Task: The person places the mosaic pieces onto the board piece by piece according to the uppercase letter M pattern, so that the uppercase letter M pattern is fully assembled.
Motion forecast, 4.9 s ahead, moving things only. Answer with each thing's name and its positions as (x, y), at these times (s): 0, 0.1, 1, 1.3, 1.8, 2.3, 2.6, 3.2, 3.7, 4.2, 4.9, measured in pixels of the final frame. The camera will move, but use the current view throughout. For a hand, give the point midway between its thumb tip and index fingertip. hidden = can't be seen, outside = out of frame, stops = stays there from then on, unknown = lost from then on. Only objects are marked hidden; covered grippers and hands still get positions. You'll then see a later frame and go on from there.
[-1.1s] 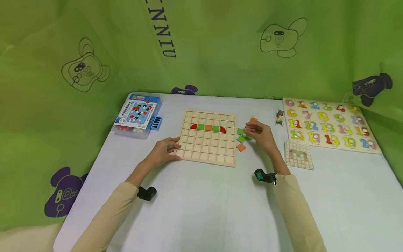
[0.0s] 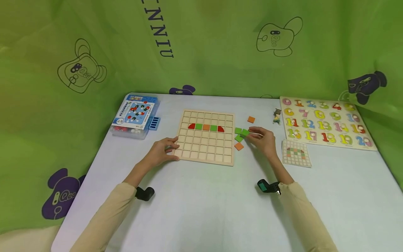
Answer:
green square mosaic tile: (244, 132) (242, 134) (214, 134) (208, 134) (196, 133) (192, 132) stops
right hand: (248, 133) (245, 134) (217, 134) (210, 132) (198, 132) (194, 131) (193, 131) (192, 131) (200, 131) (230, 135) (243, 146)

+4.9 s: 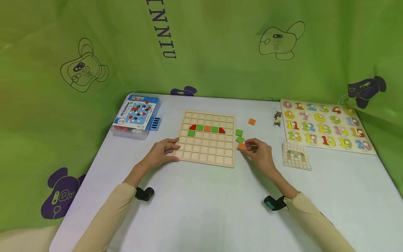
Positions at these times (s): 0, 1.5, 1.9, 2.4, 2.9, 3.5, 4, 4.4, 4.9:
orange square mosaic tile: (241, 147) (197, 140) (194, 140) (192, 140) stops
right hand: (244, 147) (198, 140) (194, 140) (193, 139) (193, 138) (226, 136) (242, 139) (247, 136) (237, 137)

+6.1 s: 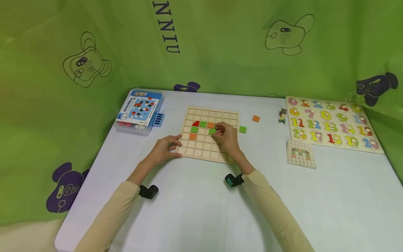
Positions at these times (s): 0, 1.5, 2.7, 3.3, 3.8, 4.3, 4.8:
green square mosaic tile: (243, 130) (243, 130) (240, 131) (232, 133) (225, 133) stops
right hand: (213, 130) (251, 125) (243, 132) (234, 134) (229, 133) (232, 131) (233, 131)

